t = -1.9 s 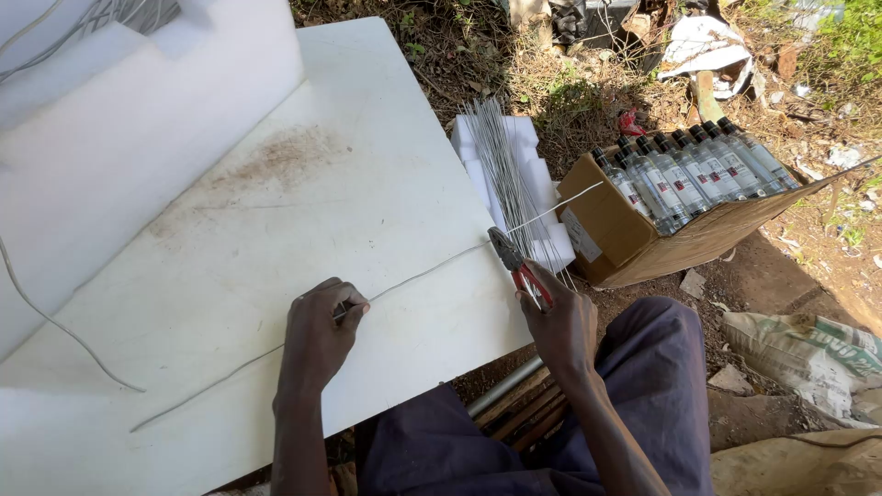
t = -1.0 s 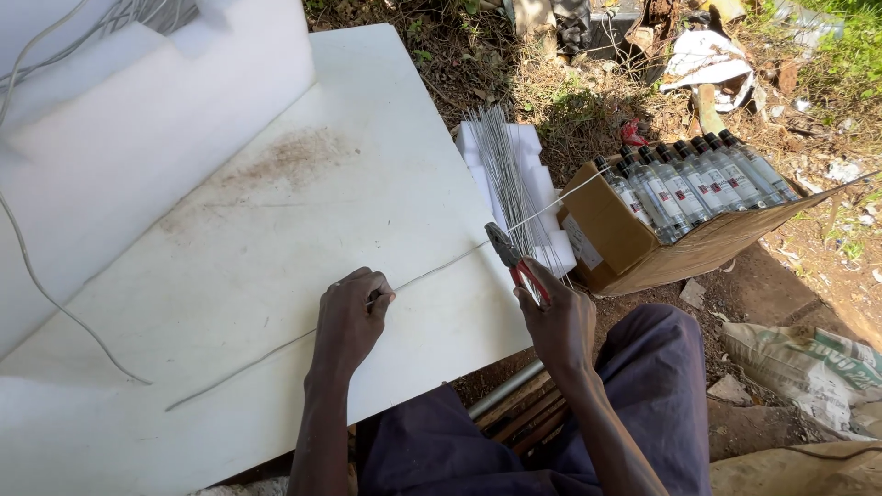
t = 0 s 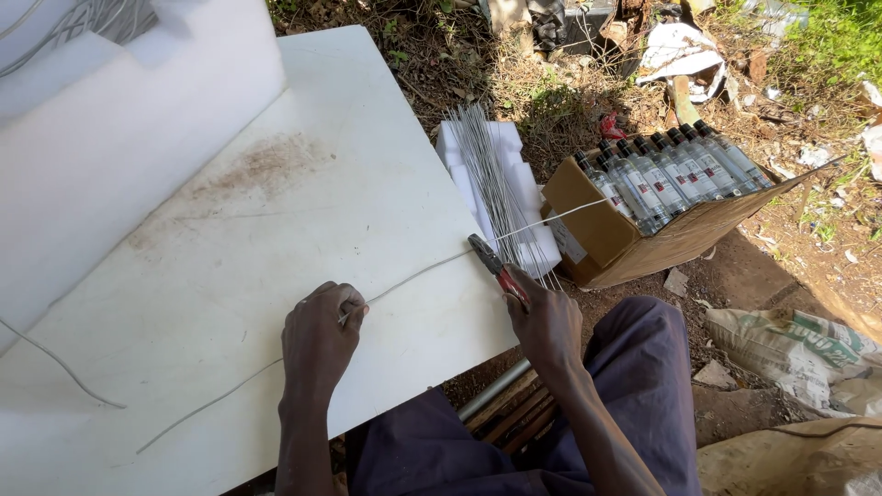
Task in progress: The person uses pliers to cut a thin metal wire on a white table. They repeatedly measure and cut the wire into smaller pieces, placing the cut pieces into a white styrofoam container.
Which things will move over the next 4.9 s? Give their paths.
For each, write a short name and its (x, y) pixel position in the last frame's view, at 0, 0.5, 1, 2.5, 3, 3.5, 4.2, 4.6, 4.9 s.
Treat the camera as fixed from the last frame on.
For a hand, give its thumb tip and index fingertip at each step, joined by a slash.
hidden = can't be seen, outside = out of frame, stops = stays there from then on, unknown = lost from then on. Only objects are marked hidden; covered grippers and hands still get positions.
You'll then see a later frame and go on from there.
red-handled pliers: (498, 270) (504, 256) (495, 265) (495, 274) (475, 269) (449, 278) (476, 261) (471, 276) (475, 275)
long thin metal wire: (375, 299) (390, 293) (392, 293) (409, 277) (419, 277) stops
left hand: (362, 311)/(361, 317) (362, 313)/(363, 318) (364, 312)/(365, 318) (354, 316)/(360, 324) (365, 309)/(369, 322) (367, 308)/(370, 322) (366, 311)/(368, 326) (365, 314)/(370, 327) (354, 322)/(327, 348)
right hand: (510, 299)/(507, 268) (510, 285)/(514, 250) (503, 293)/(504, 261) (508, 304)/(503, 259) (489, 300)/(479, 256) (469, 310)/(450, 274) (487, 295)/(473, 252) (488, 307)/(474, 263) (489, 304)/(479, 259)

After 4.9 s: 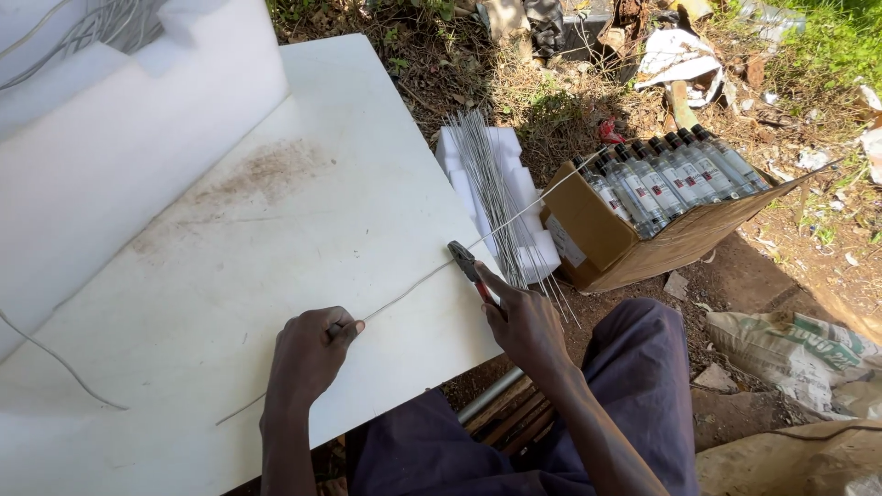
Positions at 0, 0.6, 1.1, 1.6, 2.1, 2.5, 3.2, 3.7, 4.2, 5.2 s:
red-handled pliers: (475, 277) (500, 247) (491, 250) (491, 285) (483, 288) (462, 278) (467, 292) (471, 282) (474, 278) (484, 255)
long thin metal wire: (416, 285) (369, 308) (370, 304) (427, 277) (415, 285) (431, 282) (432, 282) (435, 276) (430, 276) (431, 269)
left hand: (356, 324)/(329, 350) (298, 350)/(289, 378) (299, 347)/(281, 378) (366, 317)/(368, 325) (319, 346)/(319, 356) (339, 339)/(340, 353) (336, 338)/(341, 350) (336, 332)/(341, 346) (333, 334)/(341, 346) (334, 338)/(340, 354)
right hand: (490, 306)/(479, 261) (508, 280)/(509, 234) (498, 280)/(501, 235) (497, 319)/(499, 275) (491, 320)/(488, 277) (479, 316)/(467, 271) (483, 325)/(471, 283) (487, 311)/(473, 274) (487, 312)/(479, 268) (494, 288)/(488, 243)

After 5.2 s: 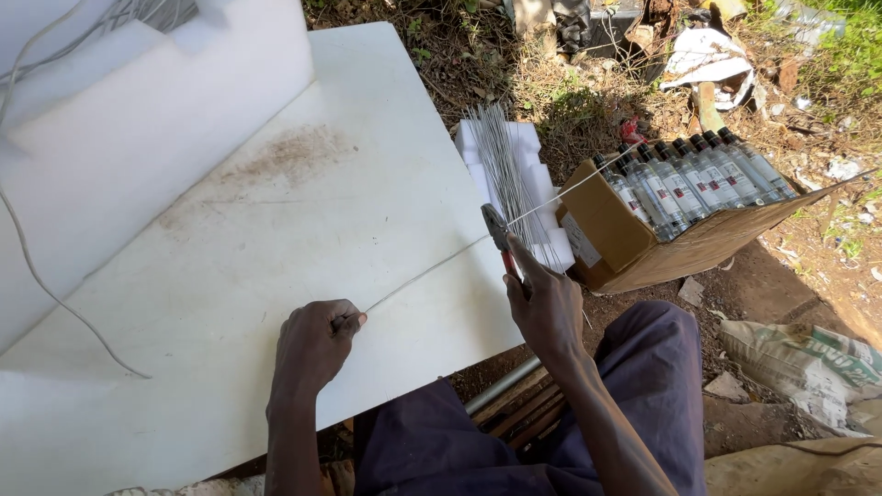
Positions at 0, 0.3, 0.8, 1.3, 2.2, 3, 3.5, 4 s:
red-handled pliers: (504, 247) (499, 260) (476, 267) (477, 275) (493, 273) (490, 283) (493, 280) (495, 277)
long thin metal wire: (451, 258) (453, 259) (454, 255) (483, 238) (486, 246) (491, 247) (492, 244) (495, 237)
left hand: (352, 321)/(358, 337) (356, 321)/(361, 338) (361, 316)/(363, 335) (421, 285)/(417, 303) (384, 328)/(382, 342) (384, 326)/(386, 330) (390, 327)/(387, 342) (392, 328)/(400, 330)
right hand: (513, 280)/(509, 235) (509, 293)/(502, 249) (489, 303)/(480, 259) (489, 312)/(481, 268) (501, 304)/(501, 260) (502, 319)/(495, 277) (502, 310)/(502, 268) (502, 307)/(503, 263)

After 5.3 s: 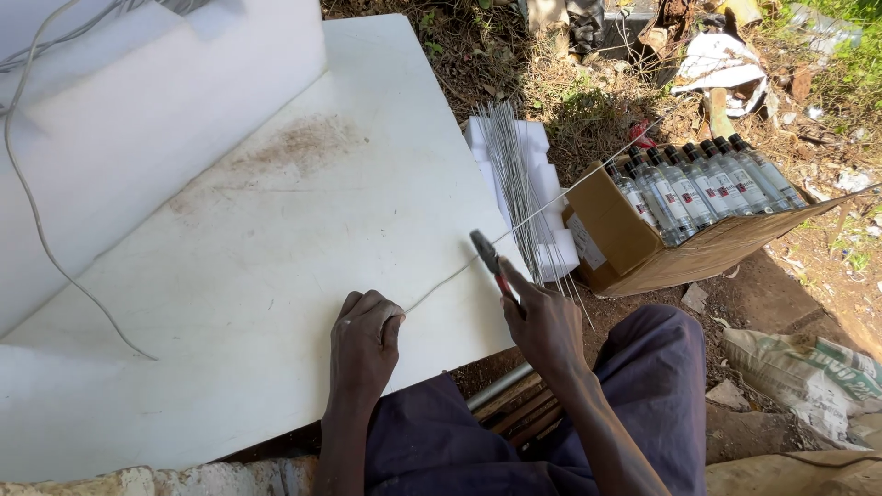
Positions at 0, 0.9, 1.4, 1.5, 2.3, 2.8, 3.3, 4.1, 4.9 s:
red-handled pliers: (496, 270) (494, 278) (493, 277) (493, 276) (492, 272) (491, 271) (490, 269) (481, 284) (499, 269)
long thin metal wire: (510, 231) (512, 233) (514, 237) (515, 237) (514, 233) (514, 228) (514, 223) (526, 216) (516, 219)
right hand: (508, 299)/(507, 258) (503, 309)/(500, 268) (503, 306)/(499, 265) (502, 305)/(500, 266) (501, 300)/(499, 260) (501, 299)/(498, 261) (500, 297)/(496, 257) (497, 317)/(482, 281) (508, 304)/(505, 258)

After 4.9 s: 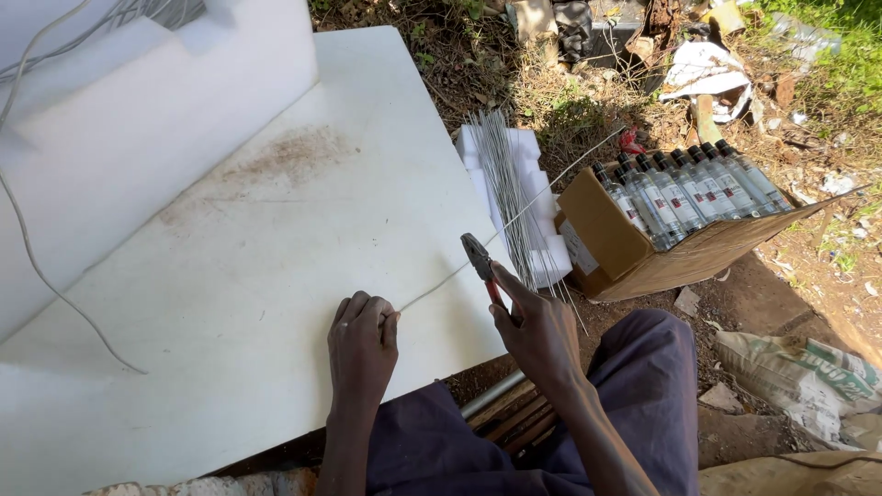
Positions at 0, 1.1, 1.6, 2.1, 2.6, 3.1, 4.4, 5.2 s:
red-handled pliers: (488, 277) (499, 265) (488, 254) (465, 248) (484, 249) (443, 274) (517, 243) (523, 282)
long thin metal wire: (504, 227) (515, 229) (438, 176) (396, 111) (393, 87) (203, 217) (226, 350) (246, 334)
left hand: (394, 312)/(389, 324) (395, 317)/(400, 311) (449, 332)/(442, 329) (460, 344)/(454, 320) (390, 300)/(400, 287) (324, 300)/(331, 260) (387, 300)/(393, 295) (385, 280)/(387, 282)
right hand: (498, 311)/(494, 266) (473, 291)/(484, 297) (461, 284)/(471, 285) (436, 286)/(449, 285) (450, 284)/(462, 287) (427, 325)/(439, 320) (502, 281)/(512, 270) (517, 317)/(532, 282)

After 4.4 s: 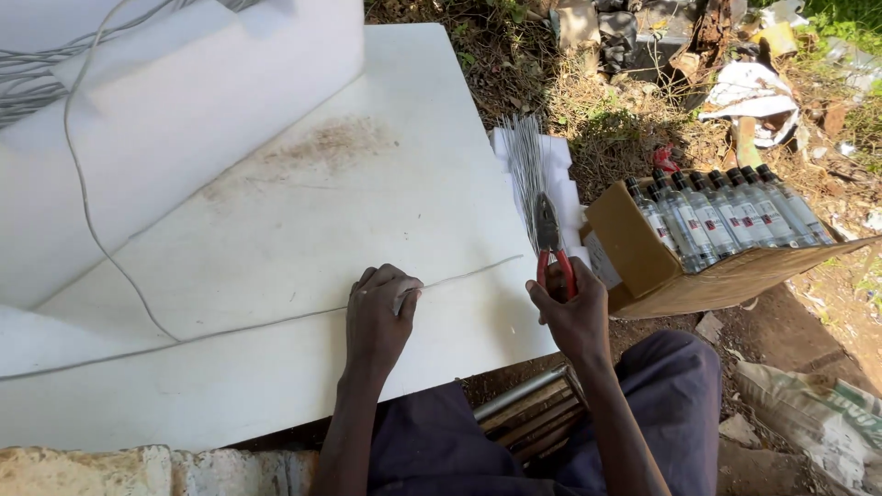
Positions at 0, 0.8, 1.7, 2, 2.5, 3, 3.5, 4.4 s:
red-handled pliers: (550, 248) (551, 289) (545, 275) (526, 269) (535, 274) (545, 268) (546, 274) (546, 293)
long thin metal wire: (255, 325) (275, 312) (271, 318) (271, 319) (270, 321) (277, 322) stops
left hand: (414, 292)/(420, 288) (414, 273)/(415, 275) (414, 289)/(417, 291) (415, 288)/(418, 291) (418, 290)/(420, 294) (420, 290)/(421, 295) (428, 289)/(428, 294) (434, 275)/(437, 282)
right hand: (531, 286)/(542, 275) (542, 323)/(560, 289) (544, 314)/(555, 269) (536, 303)/(532, 260) (544, 305)/(538, 262) (547, 309)/(554, 262) (545, 315)/(554, 270) (542, 332)/(559, 296)

